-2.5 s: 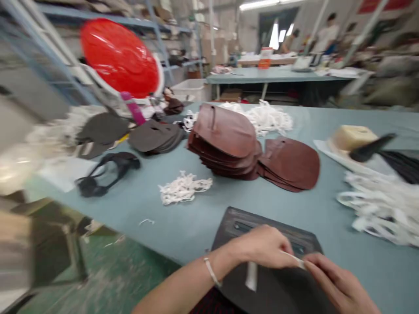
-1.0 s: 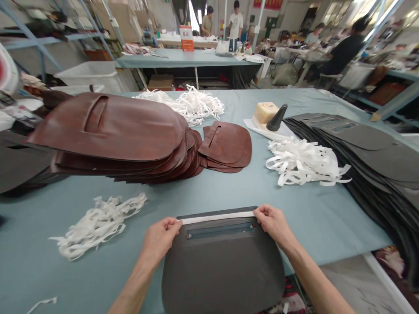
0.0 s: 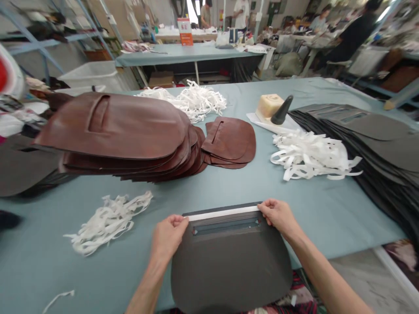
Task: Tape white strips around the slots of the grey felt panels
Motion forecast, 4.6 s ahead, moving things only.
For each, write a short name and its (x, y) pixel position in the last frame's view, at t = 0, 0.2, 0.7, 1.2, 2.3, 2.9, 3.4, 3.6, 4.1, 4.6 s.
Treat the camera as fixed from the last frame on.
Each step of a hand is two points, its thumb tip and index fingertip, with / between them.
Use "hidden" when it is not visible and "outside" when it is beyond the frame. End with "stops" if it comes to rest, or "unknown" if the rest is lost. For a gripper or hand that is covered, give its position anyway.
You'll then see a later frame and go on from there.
grey felt panel with slot: (230, 259) (230, 259) (230, 259) (218, 251) (217, 259) stops
left hand: (187, 218)/(184, 226) (187, 218)/(183, 216) (188, 238)/(203, 218) (193, 220)/(194, 205) (191, 206)/(196, 203) (190, 212)/(196, 202) (194, 215)/(201, 206) (193, 214)/(201, 206) (189, 217)/(196, 209) (143, 225)/(148, 225)
right hand: (258, 206)/(262, 212) (260, 207)/(262, 211) (263, 208)/(262, 207) (229, 211)/(234, 210) (199, 206)/(197, 207) (243, 221)/(235, 216) (217, 216)/(215, 212) (254, 226)/(247, 218) (254, 213)/(258, 216) (162, 202)/(163, 206)

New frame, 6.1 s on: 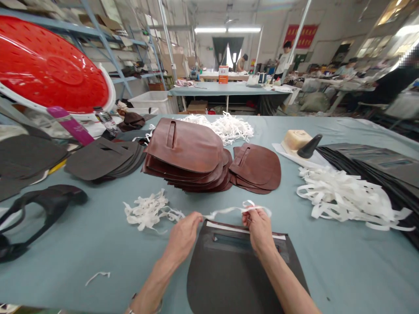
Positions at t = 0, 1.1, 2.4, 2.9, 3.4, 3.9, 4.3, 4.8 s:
grey felt panel with slot: (242, 275) (242, 275) (242, 275) (242, 275) (242, 275) (242, 275) (242, 275) (216, 254)
wide white tape strip: (242, 230) (242, 230) (242, 230) (242, 230) (242, 230) (242, 230) (242, 230) (233, 227)
thin white tape strip: (232, 209) (249, 265) (247, 250) (246, 249) (248, 248) (247, 248) (241, 249) (228, 246)
left hand: (202, 218)/(205, 224) (228, 253)/(225, 264) (212, 243)/(212, 248) (214, 242)/(212, 246) (210, 265)/(230, 248) (223, 264)/(235, 248) (216, 255)/(227, 242) (213, 236)/(204, 215)
right hand: (246, 206)/(245, 211) (275, 268)/(270, 273) (282, 257)/(283, 267) (284, 258)/(284, 266) (289, 260)/(288, 264) (285, 258)/(280, 255) (254, 262)/(250, 263) unknown

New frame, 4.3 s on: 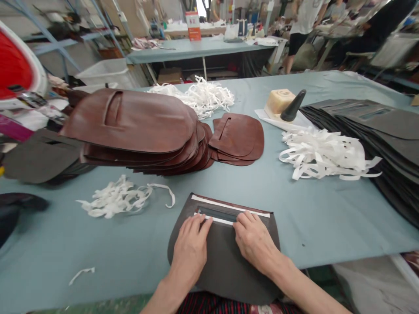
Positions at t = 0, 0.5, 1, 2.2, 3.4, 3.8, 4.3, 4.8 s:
grey felt panel with slot: (224, 247) (192, 234) (209, 235) (217, 246) (217, 246) (218, 243) (231, 224) (229, 191)
wide white tape strip: (230, 206) (210, 204) (220, 203) (227, 204) (227, 204) (228, 208) (227, 270) (198, 269)
thin white tape strip: (223, 222) (205, 224) (211, 215) (223, 220) (223, 220) (224, 222) (224, 243) (204, 237)
left hand: (199, 232)/(209, 218) (186, 218)/(176, 199) (193, 217)/(186, 211) (193, 217)/(199, 208) (220, 234)/(226, 221) (228, 248)/(226, 222) (175, 208)/(187, 194) (185, 202)/(191, 198)

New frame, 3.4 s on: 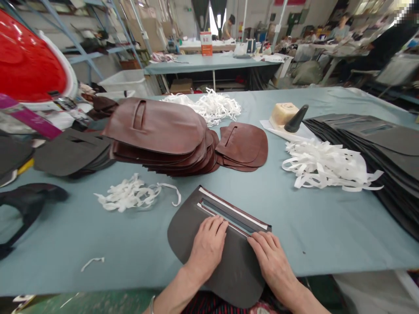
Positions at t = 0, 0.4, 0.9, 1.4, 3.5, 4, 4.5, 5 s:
grey felt panel with slot: (221, 246) (222, 244) (233, 226) (217, 213) stops
wide white tape strip: (232, 208) (233, 210) (233, 262) (213, 243) stops
thin white tape strip: (229, 224) (228, 223) (230, 239) (215, 225) stops
thin white tape strip: (172, 187) (172, 187) (172, 187) (172, 187) hidden hidden (229, 248) (217, 236)
left hand: (224, 234)/(230, 223) (231, 248)/(230, 223) (184, 206)/(196, 194) (193, 201)/(199, 198) unknown
right hand: (259, 251)/(248, 241) (258, 251)/(246, 242) (248, 256)/(241, 234) (216, 211)/(215, 199) unknown

